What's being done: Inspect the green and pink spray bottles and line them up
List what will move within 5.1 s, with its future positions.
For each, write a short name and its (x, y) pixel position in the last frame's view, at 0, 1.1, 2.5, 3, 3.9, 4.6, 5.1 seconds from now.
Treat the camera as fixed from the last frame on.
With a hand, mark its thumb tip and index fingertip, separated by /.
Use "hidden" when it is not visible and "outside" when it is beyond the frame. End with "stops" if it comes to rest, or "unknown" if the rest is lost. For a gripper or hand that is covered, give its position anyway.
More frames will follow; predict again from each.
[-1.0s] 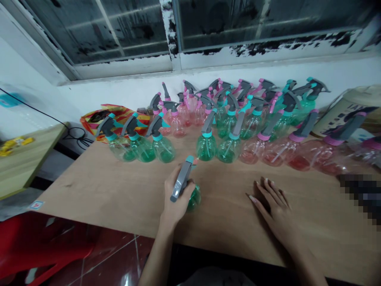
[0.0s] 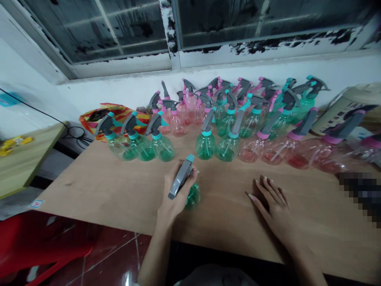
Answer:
green spray bottle: (187, 186) (187, 183) (182, 142) (182, 139) stops
green spray bottle: (206, 137) (206, 137) (206, 137) (206, 137) (204, 153) (197, 185) (210, 172)
left hand: (194, 172)/(194, 172) (201, 185)/(176, 149) (177, 189)/(178, 182) (177, 188)/(177, 182) (179, 188)/(179, 179) (205, 179)/(204, 161) (214, 167)/(223, 155)
right hand: (254, 200)/(257, 182) (186, 204)/(198, 191) (180, 154)/(191, 157) (196, 150)/(202, 144) (197, 162)/(212, 153) (208, 201)/(216, 184) (233, 183)/(233, 182)

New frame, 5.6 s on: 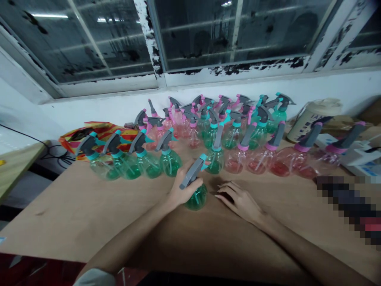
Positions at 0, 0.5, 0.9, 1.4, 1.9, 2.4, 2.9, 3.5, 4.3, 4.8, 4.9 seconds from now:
right hand: (220, 196)/(218, 194) (219, 197)/(214, 187) stops

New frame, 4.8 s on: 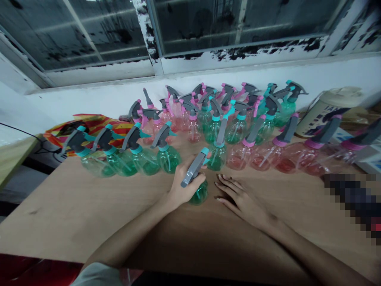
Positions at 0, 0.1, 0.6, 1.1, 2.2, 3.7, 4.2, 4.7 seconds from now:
green spray bottle: (197, 179) (197, 179) (197, 178) (198, 177) (193, 167) (191, 149) stops
green spray bottle: (218, 148) (218, 148) (218, 148) (218, 148) (218, 148) (217, 149) (217, 176) (209, 192)
left hand: (202, 174)/(210, 158) (203, 174)/(210, 158) (202, 171)/(205, 168) (210, 170)/(205, 157) (177, 198)/(179, 194) (175, 195)/(176, 193) (214, 195)/(208, 172) (215, 181)/(220, 167)
right hand: (221, 200)/(216, 185) (221, 200)/(216, 185) (220, 200)/(215, 184) (220, 199)/(215, 185) (190, 181)/(205, 160) (212, 162)/(225, 151) (211, 198)/(231, 177) (226, 200)/(224, 186)

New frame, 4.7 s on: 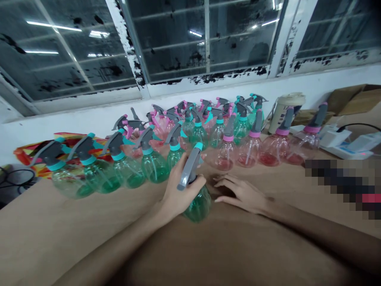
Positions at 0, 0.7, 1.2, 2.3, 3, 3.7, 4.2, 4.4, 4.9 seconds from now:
left hand: (200, 175)/(203, 159) (202, 172)/(203, 166) (200, 175)/(205, 157) (200, 176)/(206, 169) (201, 177)/(207, 155) (201, 175)/(199, 178) (203, 174)/(203, 176) (203, 173)/(206, 171) (201, 174)/(206, 163)

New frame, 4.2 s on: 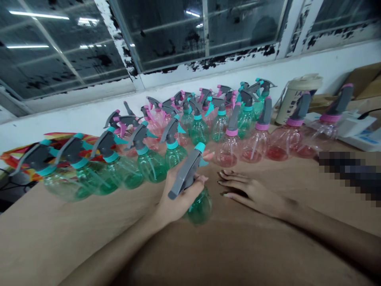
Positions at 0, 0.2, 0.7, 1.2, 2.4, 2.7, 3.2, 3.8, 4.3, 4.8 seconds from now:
green spray bottle: (194, 188) (194, 188) (193, 187) (194, 185) (193, 185) (194, 187) (201, 162) (203, 147) (202, 144) (202, 144)
pink spray bottle: (230, 140) (230, 140) (230, 140) (230, 140) (230, 140) (230, 140) (230, 140) (230, 140) (228, 141) (237, 160)
left hand: (204, 177)/(203, 179) (204, 176)/(207, 174) (201, 177)/(207, 164) (203, 177)/(206, 155) (209, 175)/(205, 151) (198, 191)/(187, 158) (207, 162)/(198, 155) (207, 144)/(195, 126) (199, 189)/(198, 173) (205, 208)/(203, 194)
right hand: (228, 197)/(218, 185) (228, 197)/(218, 184) (228, 198)/(217, 184) (228, 197)/(217, 183) (228, 197)/(217, 183) (227, 197)/(218, 182) (240, 166)/(237, 163) (233, 154)/(240, 137) (223, 149)/(239, 137) (230, 176)/(247, 160)

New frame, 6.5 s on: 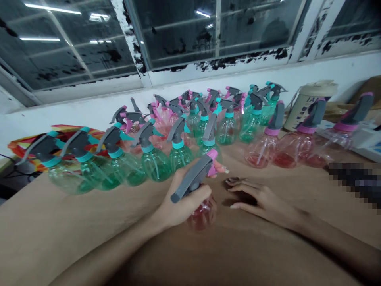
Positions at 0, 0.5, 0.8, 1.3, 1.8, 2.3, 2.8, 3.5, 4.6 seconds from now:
left hand: (206, 186)/(219, 175) (211, 188)/(217, 185) (212, 184)/(217, 179) (210, 185)/(218, 178) (211, 186)/(218, 185) (212, 183)/(217, 177) (211, 185)/(221, 174) (213, 185)/(214, 180) (214, 184)/(220, 182)

